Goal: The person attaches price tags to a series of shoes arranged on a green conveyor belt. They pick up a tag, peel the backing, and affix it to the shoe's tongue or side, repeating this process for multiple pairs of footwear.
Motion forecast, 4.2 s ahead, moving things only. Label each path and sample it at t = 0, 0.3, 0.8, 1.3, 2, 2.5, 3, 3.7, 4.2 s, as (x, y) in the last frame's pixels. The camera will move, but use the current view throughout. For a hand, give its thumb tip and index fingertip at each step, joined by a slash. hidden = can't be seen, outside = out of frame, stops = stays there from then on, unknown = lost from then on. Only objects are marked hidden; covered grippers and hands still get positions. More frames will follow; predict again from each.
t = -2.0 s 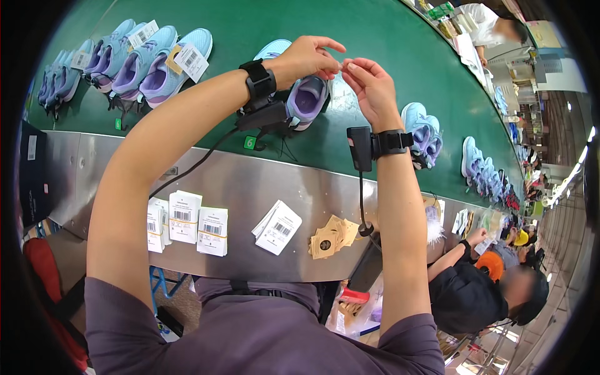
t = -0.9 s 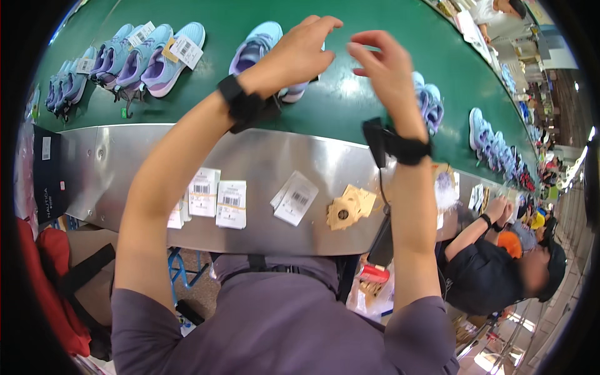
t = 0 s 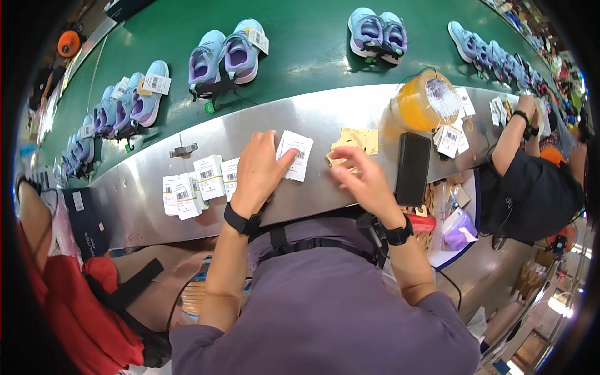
stack of white barcode tags: (295, 155) (296, 154) (314, 147) (328, 183) (332, 184) (332, 187) (334, 157) (384, 129) (384, 129)
left hand: (291, 152)/(273, 139) (291, 155)/(280, 136) (312, 162)/(307, 151) (332, 177)/(335, 169) (329, 168)/(338, 169) (329, 170)/(343, 171) (321, 159)/(320, 149) (352, 136)/(342, 136) (345, 128)/(334, 132)
right hand: (334, 172)/(335, 152) (313, 180)/(314, 154) (324, 183)/(329, 151) (320, 201)/(332, 146) (326, 211)/(334, 156) (336, 212)/(343, 180) (339, 174)/(341, 144) (394, 149)/(407, 147) (407, 148)/(407, 151)

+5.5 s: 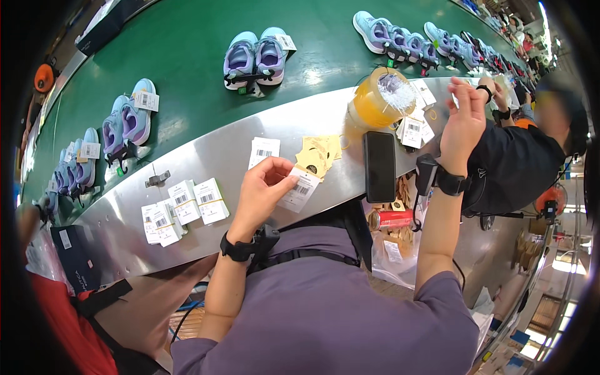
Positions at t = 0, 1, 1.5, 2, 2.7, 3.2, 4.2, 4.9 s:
white and brown hang tag set: (299, 188) (311, 174) (308, 142) (381, 164) (375, 149) (347, 79) (316, 64) (303, 49)
pair of blue and purple sneakers: (376, 34) (376, 34) (376, 34) (376, 34) (327, 45) (297, 53) (285, 60) (272, 60)
left hand: (295, 177)/(293, 172) (305, 167)/(303, 163) (327, 172)/(332, 163) (380, 62)/(370, 57) (344, 72)/(336, 65) (316, 37)/(313, 36) (301, 43)/(301, 41) (293, 35)/(295, 32)
right hand: (458, 89)/(457, 87) (325, 165)/(323, 148) (340, 157)/(333, 150) (395, 145)/(393, 142) (382, 125)/(376, 115) (344, 53)/(345, 54) (311, 41)/(316, 42) (303, 30)/(302, 28)

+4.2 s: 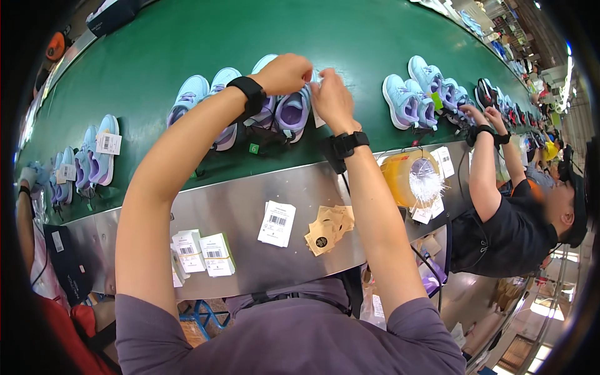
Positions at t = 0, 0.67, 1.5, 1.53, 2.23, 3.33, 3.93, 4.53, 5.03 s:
white and brown hang tag set: (318, 111) (305, 94) (295, 99) (295, 100) (290, 93) stops
white and brown hang tag set: hidden hidden hidden hidden hidden (347, 235) (442, 188) (419, 205) (429, 201)
pair of blue and purple sneakers: (281, 103) (264, 102) stops
left hand: (304, 82)/(306, 78) (296, 73)/(300, 67) (284, 77)/(283, 64) (284, 77)/(282, 64) (276, 184)/(265, 184) (338, 235)/(334, 233) (424, 197)/(429, 197) (421, 196)/(418, 185) (429, 199)/(428, 187)
right hand: (317, 81)/(323, 81) (310, 69)/(309, 64) (292, 72)/(294, 67) (292, 73)/(294, 67) (324, 230)/(328, 225) (368, 234)/(362, 227) (452, 185)/(455, 182) (436, 203)/(444, 190) (438, 200)/(450, 189)

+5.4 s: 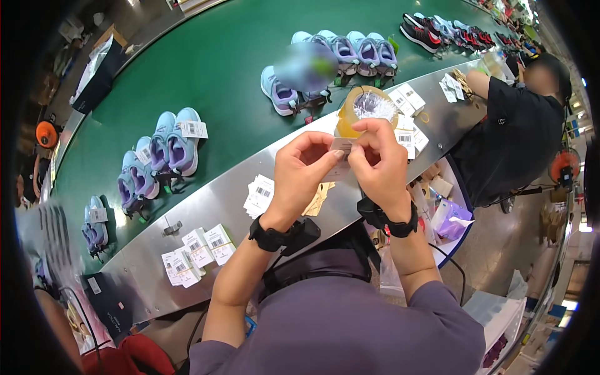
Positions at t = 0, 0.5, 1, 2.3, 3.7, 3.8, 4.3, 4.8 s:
white and brown hang tag set: (339, 157) (335, 96) (426, 95) (330, 77) (294, 77) (293, 79) (285, 85) hidden
pair of small blue and purple sneakers: (292, 88) (292, 88) (272, 84) (199, 120) stops
pair of blue and purple sneakers: (323, 53) (323, 53) (323, 53) (288, 88) (255, 92) stops
left hand: (341, 154)/(336, 141) (358, 136)/(360, 121) (299, 103)/(287, 100) (297, 71)/(299, 71) (288, 61)/(284, 57) (287, 63)/(283, 57) (280, 73)/(277, 66) (303, 81)/(303, 64)
right hand: (355, 146)/(357, 127) (376, 107)/(372, 101) (447, 77)/(441, 71) (322, 65)/(318, 65) (292, 56)/(291, 54) (291, 58)/(290, 56) (280, 68)/(282, 65) (374, 37)/(372, 31)

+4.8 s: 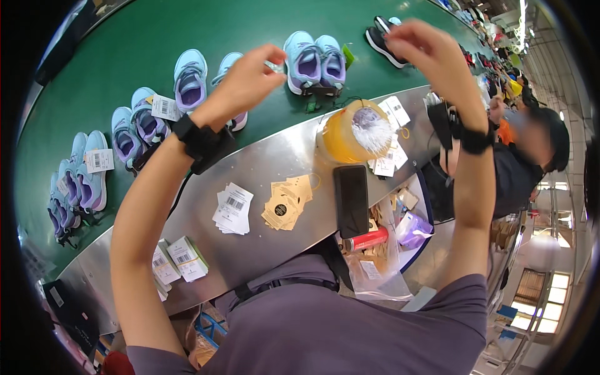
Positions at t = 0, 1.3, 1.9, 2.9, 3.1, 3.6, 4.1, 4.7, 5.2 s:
white barcode tag with green back: hidden hidden (253, 180) (302, 195) (298, 186) (312, 189) (327, 177) (373, 142) (426, 70)
brown tag with black circle: hidden hidden (293, 180) hidden hidden hidden hidden (362, 131) (433, 69)
left hand: (282, 79)/(284, 55) (353, 149)/(386, 128) (252, 178)/(229, 183) (294, 197)/(294, 184) (296, 186)/(290, 171) (307, 184)/(305, 174) (324, 186)/(332, 177) (358, 155)/(359, 143) (321, 98)/(327, 86)
right hand: (395, 44)/(393, 36) (439, 173)/(438, 172) (297, 189)/(310, 178) (326, 178)/(313, 173) (337, 175)/(329, 165) (326, 180)/(328, 170) (342, 174)/(334, 167) (393, 102)/(386, 100) (439, 55)/(434, 53)

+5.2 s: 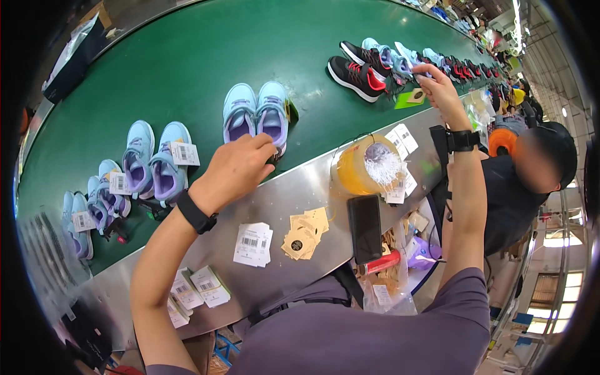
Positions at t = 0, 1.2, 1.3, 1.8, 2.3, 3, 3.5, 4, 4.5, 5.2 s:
stack of white barcode tags: (253, 244) (253, 244) (253, 244) (253, 244) (285, 222) (288, 221) (277, 258) (313, 284) (299, 260) (318, 251)
white barcode tag with green back: (406, 99) (304, 239) (292, 252) (301, 267) (280, 221) hidden hidden hidden hidden hidden
brown tag with black circle: (417, 95) hidden hidden hidden (339, 196) (348, 184) stops
pair of blue and purple sneakers: (255, 117) (257, 133) stops
yellow rubber band: hidden hidden hidden hidden hidden hidden hidden (359, 183) (371, 188) (339, 240)
left hand: (268, 170)/(273, 154) (297, 242)/(300, 231) (279, 239)/(281, 229) (301, 256)/(311, 252) (287, 222)/(278, 219) (281, 227)/(272, 208) (277, 243)/(282, 229) (332, 302)/(331, 274) (322, 265)/(315, 253) (335, 258)/(332, 230)
right hand: (421, 78)/(415, 74) (317, 230)/(314, 220) (312, 262)/(312, 258) (315, 250)/(307, 243) (348, 203)/(348, 200) (294, 228)/(289, 226) (299, 253)/(297, 234) (362, 180)/(364, 180) (373, 184)/(377, 182) (355, 218)/(349, 207)

